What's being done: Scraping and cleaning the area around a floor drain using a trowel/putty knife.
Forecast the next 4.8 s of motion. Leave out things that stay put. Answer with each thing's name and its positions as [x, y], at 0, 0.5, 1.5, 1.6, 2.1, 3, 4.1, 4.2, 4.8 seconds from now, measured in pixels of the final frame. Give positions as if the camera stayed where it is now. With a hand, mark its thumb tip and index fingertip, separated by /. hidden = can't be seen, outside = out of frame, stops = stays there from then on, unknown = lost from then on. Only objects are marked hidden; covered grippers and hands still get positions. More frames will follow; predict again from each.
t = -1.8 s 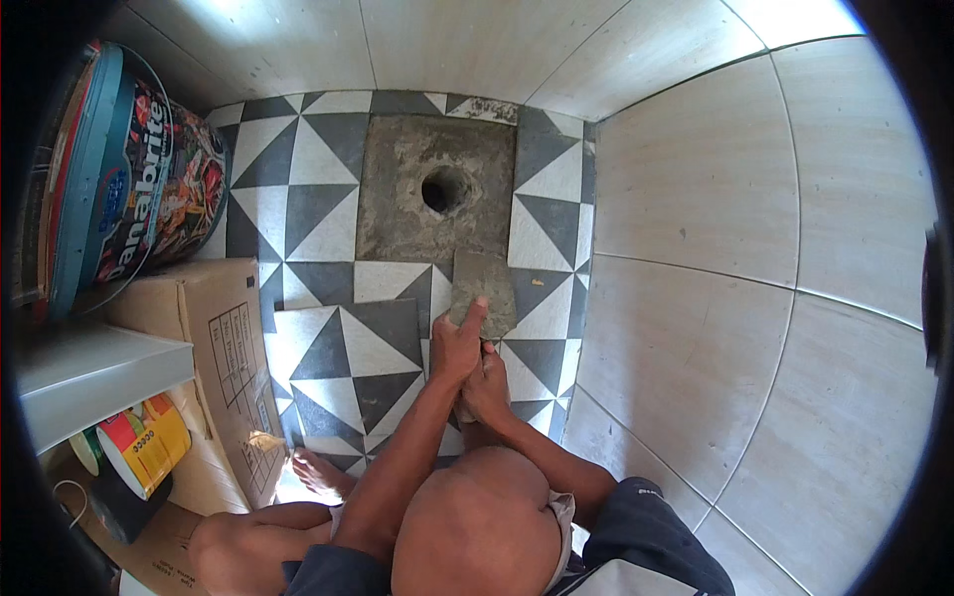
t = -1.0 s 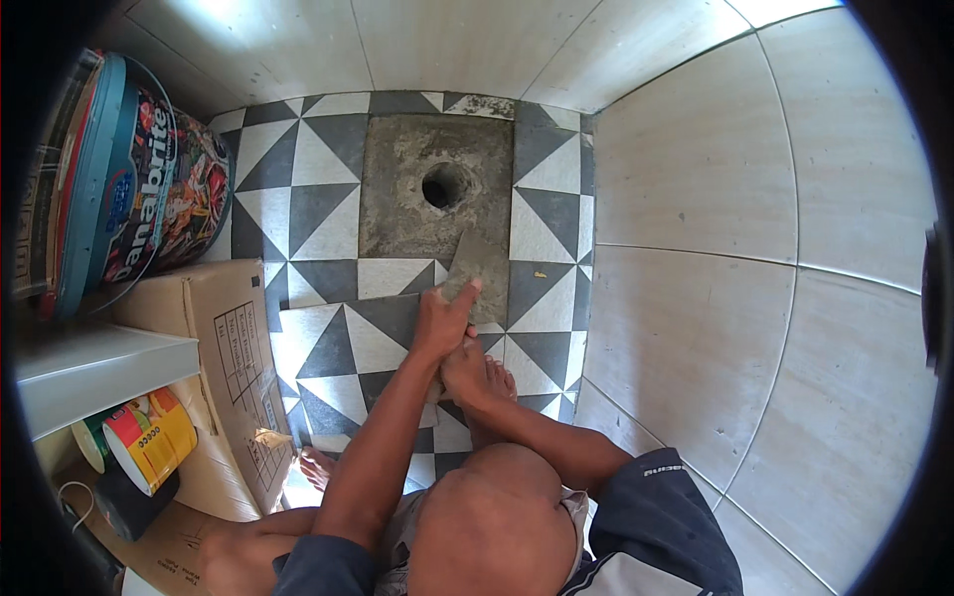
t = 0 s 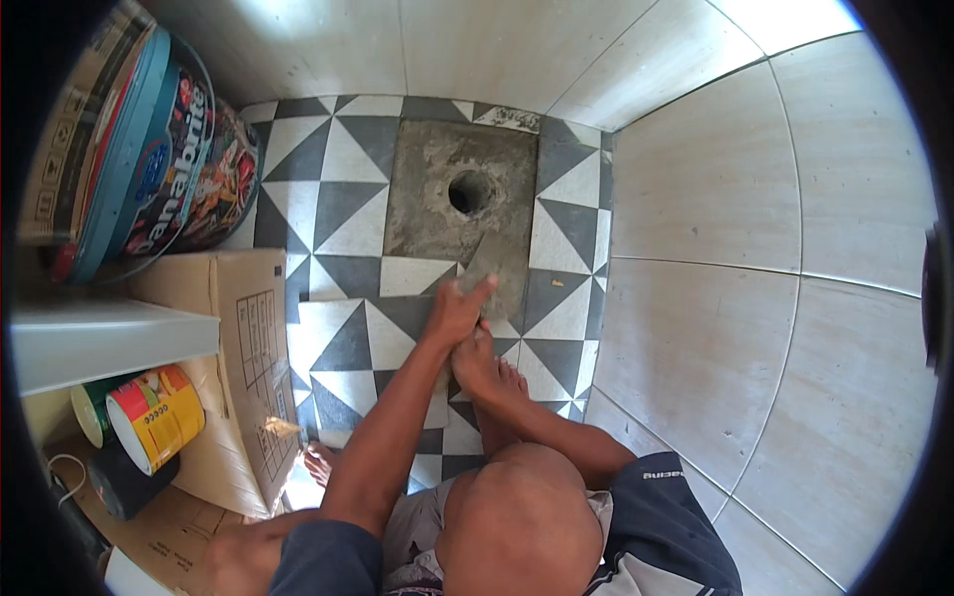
metal trowel with wooden handle: [483, 291] [488, 275] [492, 264] [498, 267] [563, 148] [574, 189] [571, 251] [558, 259] [554, 164]
left hand: [491, 274]/[475, 284] [489, 265]/[482, 279] [501, 245]/[501, 259] [490, 247]/[500, 258] [594, 266]/[602, 284] [535, 281]/[574, 303] [558, 266]/[594, 294] [552, 272]/[579, 298] [405, 224]/[365, 208]
right hand: [457, 315]/[448, 316] [463, 309]/[450, 311] [484, 291]/[471, 300] [496, 294]/[493, 296] [583, 162]/[600, 171] [604, 230]/[597, 215] [569, 287]/[573, 260] [554, 289]/[564, 257] [540, 158]/[550, 129]

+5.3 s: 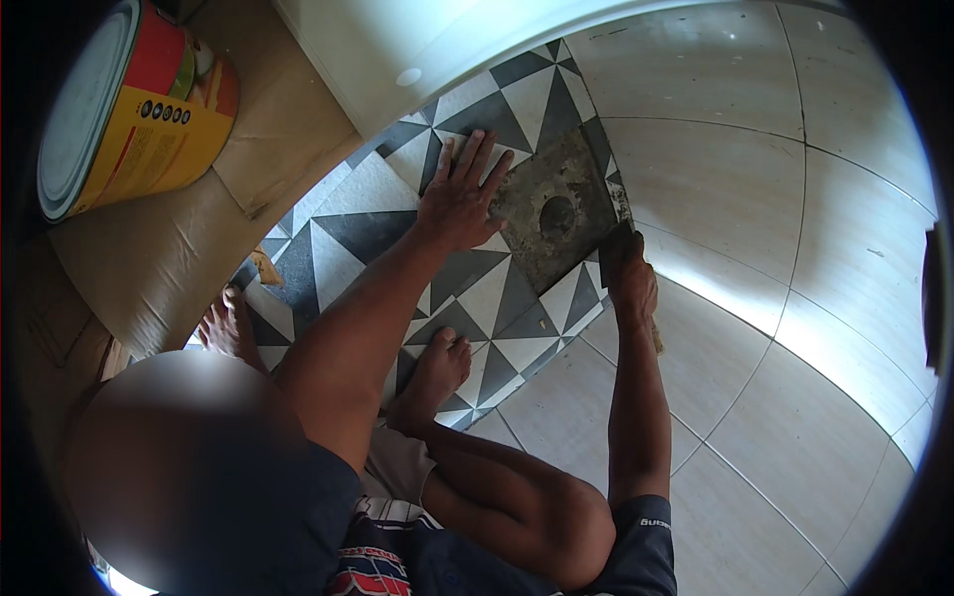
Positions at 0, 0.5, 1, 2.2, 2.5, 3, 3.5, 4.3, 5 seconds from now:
metal trowel with wooden handle: [619, 261] [589, 286] [611, 276] [587, 289] [573, 297] [575, 300] [584, 298] [573, 301] [567, 294]
left hand: [506, 221]/[510, 153] [504, 233]/[507, 156] [510, 233]/[520, 154] [503, 241]/[512, 159] [507, 238]/[513, 154] [501, 241]/[510, 156] [503, 240]/[514, 155] [493, 241]/[506, 156] [484, 192]/[486, 133]
right hand: [614, 246]/[631, 239] [584, 271]/[596, 258] [594, 267]/[609, 260] [584, 276]/[598, 274] [580, 284]/[592, 275] [573, 283]/[590, 277] [586, 281]/[597, 279] [580, 292]/[595, 281] [569, 294]/[588, 292]

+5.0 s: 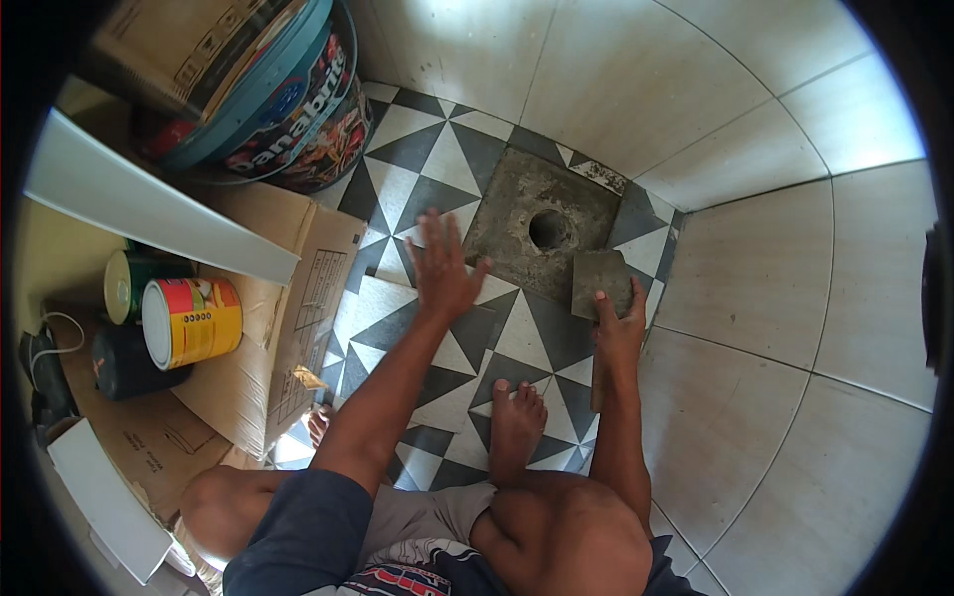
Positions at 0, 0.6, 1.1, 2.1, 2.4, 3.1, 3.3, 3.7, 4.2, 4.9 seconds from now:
metal trowel with wooden handle: [601, 292] [539, 280] [513, 261] [517, 260] [508, 242] [508, 248] [510, 236] [515, 256] [512, 236] [515, 255]
left hand: [474, 253]/[438, 210] [426, 222]/[399, 188] [432, 228]/[403, 190] [433, 226]/[404, 189] unknown
right hand: [595, 291]/[625, 277] [537, 281]/[560, 244] [522, 273]/[529, 245] [527, 273]/[539, 251] [515, 255]/[524, 229] [519, 257]/[532, 238] [515, 256]/[528, 237] [522, 264]/[533, 243] stops

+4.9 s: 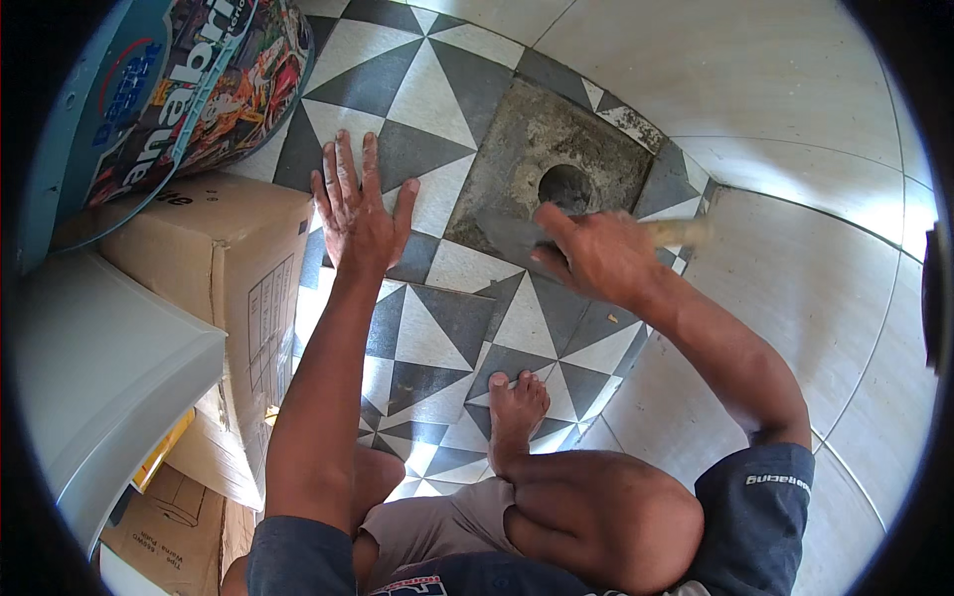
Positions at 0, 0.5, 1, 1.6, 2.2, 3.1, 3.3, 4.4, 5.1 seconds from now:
metal trowel with wooden handle: [529, 238] [537, 238] [537, 219] [523, 215] [553, 227] [677, 233] [632, 223] [445, 225] [448, 205]
right hand: [539, 248]/[551, 223] [542, 247]/[562, 223] [546, 245]/[560, 217] [531, 234]/[548, 202] [573, 244]/[583, 207] [626, 291]/[630, 282] [595, 290]/[600, 294] [453, 286]/[470, 284] [439, 282]/[459, 283]

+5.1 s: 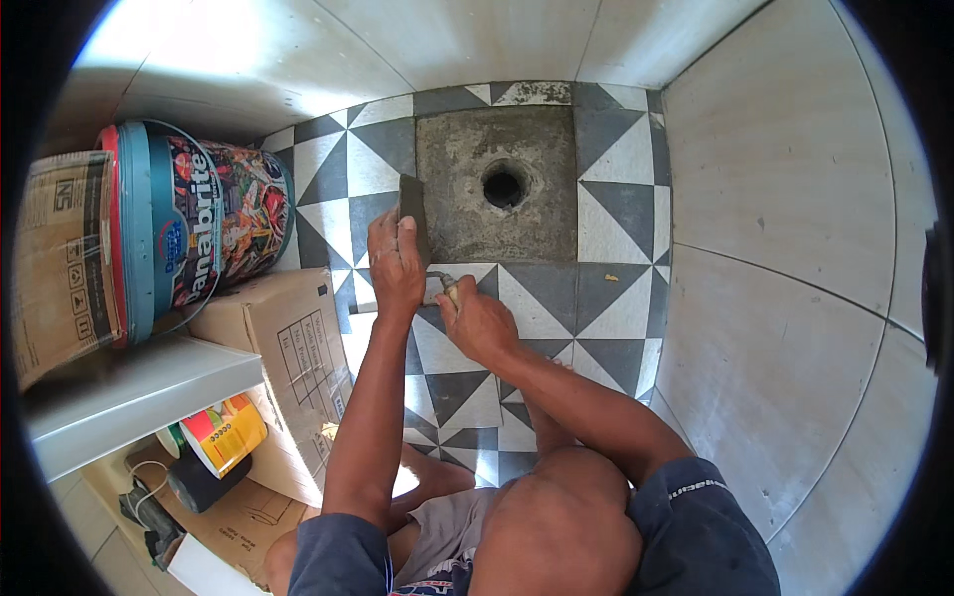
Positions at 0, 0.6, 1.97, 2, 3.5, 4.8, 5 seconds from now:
metal trowel with wooden handle: [417, 238] [410, 237] [430, 223] [427, 225] [413, 241] [438, 235] [462, 229]
left hand: [406, 221]/[397, 206] [396, 222]/[390, 217] [374, 211]/[362, 201] [375, 211]/[361, 200] [385, 252]/[356, 250] [404, 230]/[369, 228] [436, 224]/[396, 220]
right hand: [439, 300]/[463, 297] [418, 305]/[442, 301] [473, 278]/[482, 259] [472, 279]/[481, 260] [486, 255]/[479, 237] [501, 260]/[495, 242] [526, 264]/[519, 243]

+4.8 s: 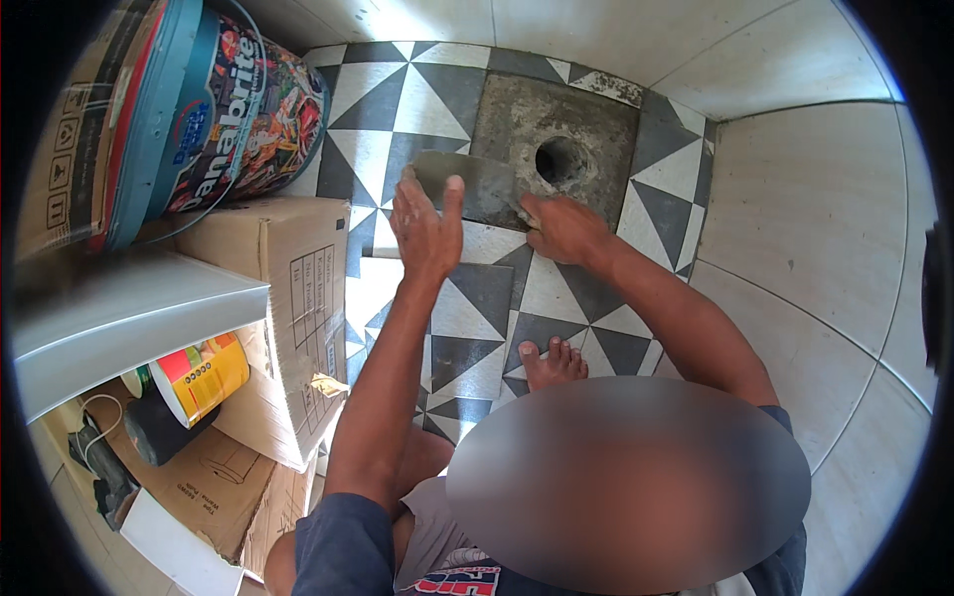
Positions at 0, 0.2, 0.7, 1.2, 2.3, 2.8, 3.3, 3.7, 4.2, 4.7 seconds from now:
metal trowel with wooden handle: [480, 192] [505, 192] [472, 186] [505, 193] [496, 190] [508, 185] [511, 204] [507, 210] [496, 201] [487, 204]
left hand: [453, 177]/[406, 168] [485, 180]/[436, 167] [440, 169]/[404, 158] [473, 186]/[436, 167] [461, 184]/[426, 168] [462, 174]/[440, 152] [470, 194]/[448, 175] [467, 203]/[442, 177] [454, 182]/[434, 166] [448, 173]/[430, 161]
right hand: [535, 233]/[530, 214] [558, 242]/[554, 221] [531, 229]/[528, 211] [562, 241]/[558, 219] [550, 239]/[546, 219] [553, 247]/[558, 223] [550, 272]/[559, 250] [542, 276]/[550, 254] [535, 267]/[541, 244] [511, 277]/[524, 256]

